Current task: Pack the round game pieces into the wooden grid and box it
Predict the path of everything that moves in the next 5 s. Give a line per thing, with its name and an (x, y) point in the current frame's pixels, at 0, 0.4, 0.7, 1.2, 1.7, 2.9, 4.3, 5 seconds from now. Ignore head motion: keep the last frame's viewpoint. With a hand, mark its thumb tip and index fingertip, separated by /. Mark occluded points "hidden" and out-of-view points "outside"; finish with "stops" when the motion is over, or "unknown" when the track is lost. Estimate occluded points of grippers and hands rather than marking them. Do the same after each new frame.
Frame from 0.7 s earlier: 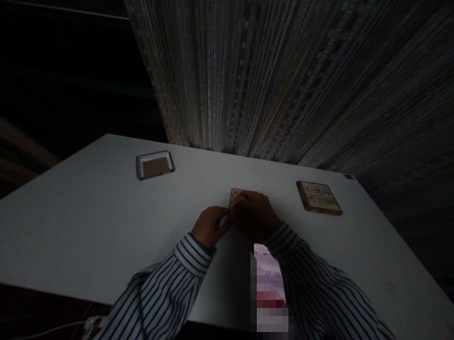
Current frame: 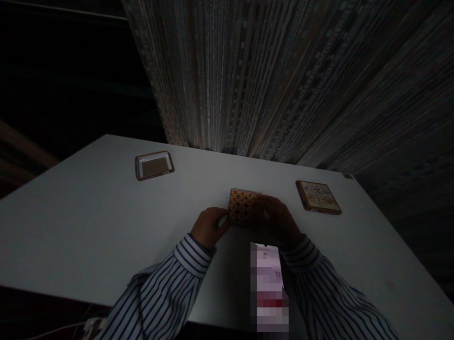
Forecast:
printed Chinese chess box lid: (154, 165) (154, 165) (154, 165) (154, 165) (154, 165) (154, 165) (153, 158) (170, 166)
left hand: (230, 222)/(231, 213) (229, 222)/(230, 215) (228, 221)/(230, 215) (229, 221)/(231, 214) (218, 214)/(218, 213) (123, 182)/(127, 181) (132, 171)/(134, 168) (135, 164)/(143, 163)
right hand: (254, 210)/(251, 203) (263, 225)/(257, 217) (264, 225)/(259, 214) (264, 225)/(259, 215) (276, 213)/(272, 212) (190, 173)/(187, 178) (174, 160)/(171, 164) (194, 160)/(188, 163)

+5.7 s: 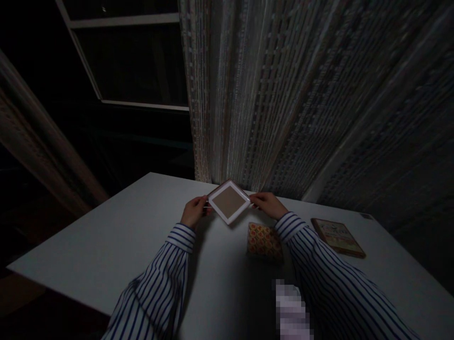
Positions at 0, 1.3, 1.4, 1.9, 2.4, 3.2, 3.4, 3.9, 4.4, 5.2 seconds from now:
printed Chinese chess box lid: (229, 202) (266, 205) (267, 204) (272, 200) (270, 196) (271, 196) (272, 197) (274, 196) (276, 197) (272, 222)
left hand: (207, 196)/(209, 201) (249, 194)/(246, 199) (251, 193)/(248, 198) (255, 190)/(253, 193) (253, 189)/(252, 189) (254, 188)/(252, 189) (255, 190)/(252, 189) (256, 191)/(252, 189) (256, 190)/(253, 188) (263, 200)/(265, 199)
right hand: (251, 200)/(244, 202) (289, 207)/(281, 206) (289, 207)/(283, 206) (294, 206)/(288, 204) (292, 208)/(286, 202) (296, 205)/(290, 198) (297, 204)/(291, 197) (301, 203)/(293, 196) (304, 201)/(294, 197) (287, 211)/(281, 205)

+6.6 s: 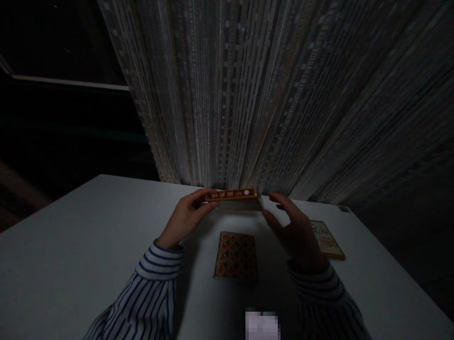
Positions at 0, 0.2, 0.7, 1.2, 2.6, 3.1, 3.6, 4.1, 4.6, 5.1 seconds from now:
printed Chinese chess box lid: (234, 197) (236, 204) (246, 214) (247, 212) (245, 244) (241, 243) (239, 248) (237, 249) (236, 249) (235, 253)
left hand: (219, 204)/(217, 192) (219, 207)/(219, 194) (227, 220)/(224, 187) (229, 236)/(231, 193) (226, 267)/(221, 231) (224, 267)/(221, 234) (222, 272)/(224, 243) (222, 271)/(223, 244) (222, 272)/(224, 247) (221, 275)/(223, 252)
right hand: (265, 214)/(266, 194) (263, 218)/(261, 197) (270, 206)/(270, 192) (271, 206)/(269, 193) (263, 278)/(273, 252) (259, 277)/(262, 251) (256, 277)/(256, 255) (255, 276)/(251, 254) (253, 275)/(249, 255) (251, 277)/(246, 257)

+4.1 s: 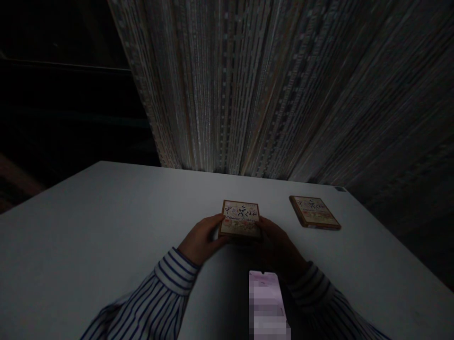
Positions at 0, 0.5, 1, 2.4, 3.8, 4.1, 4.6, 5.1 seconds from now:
left hand: (226, 239)/(226, 216) (226, 239)/(227, 218) (225, 242)/(226, 223) (226, 241)/(227, 220) (240, 228)/(237, 210) stops
right hand: (258, 242)/(253, 223) (255, 242)/(251, 224) (254, 245)/(249, 227) (256, 241)/(251, 228) (255, 243)/(251, 227) (253, 233)/(248, 219) (244, 226)/(239, 211) (248, 231)/(248, 213)

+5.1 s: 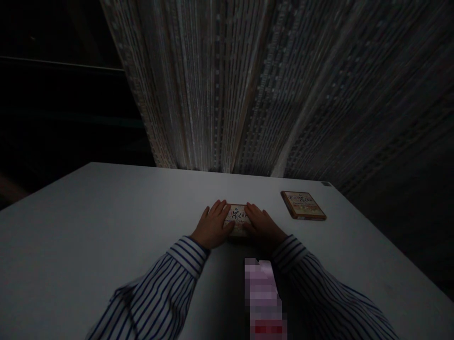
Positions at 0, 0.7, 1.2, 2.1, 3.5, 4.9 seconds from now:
left hand: (232, 223)/(230, 206) (224, 221)/(223, 208) (220, 215)/(218, 217) (223, 216)/(221, 211) (226, 215)/(220, 208) (226, 212)/(226, 208)
right hand: (244, 224)/(243, 209) (246, 226)/(246, 210) (251, 224)/(247, 218) (250, 224)/(247, 218) (252, 225)/(248, 219) (256, 216)/(254, 212)

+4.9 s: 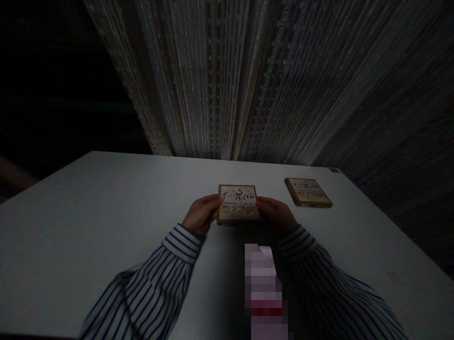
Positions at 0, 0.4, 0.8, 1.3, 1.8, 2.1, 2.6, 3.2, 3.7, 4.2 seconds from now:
printed Chinese chess box lid: (238, 203) (238, 203) (238, 203) (251, 207) (276, 216) (293, 222) (319, 232) (338, 238) (344, 239) (342, 237)
box tray filled with round game pieces: (238, 223) (238, 222) (240, 224) (252, 229) (278, 242) (296, 248) (322, 258) (342, 263) (349, 263) (347, 259)
left hand: (224, 200)/(224, 196) (223, 200)/(228, 197) (223, 199)/(228, 198) (233, 201)/(238, 202) (256, 209)/(258, 210) (270, 214)/(275, 215) (297, 221)/(297, 225) (319, 229)/(315, 235) (322, 230)/(323, 238) (320, 229)/(320, 236)
right hand: (256, 203)/(254, 200) (257, 203)/(254, 200) (255, 202)/(254, 198) (269, 206)/(268, 202) (295, 216)/(292, 212) (314, 223)/(313, 218) (340, 232)/(337, 227) (359, 240)/(357, 236) (363, 241)/(361, 237) (360, 238)/(358, 235)

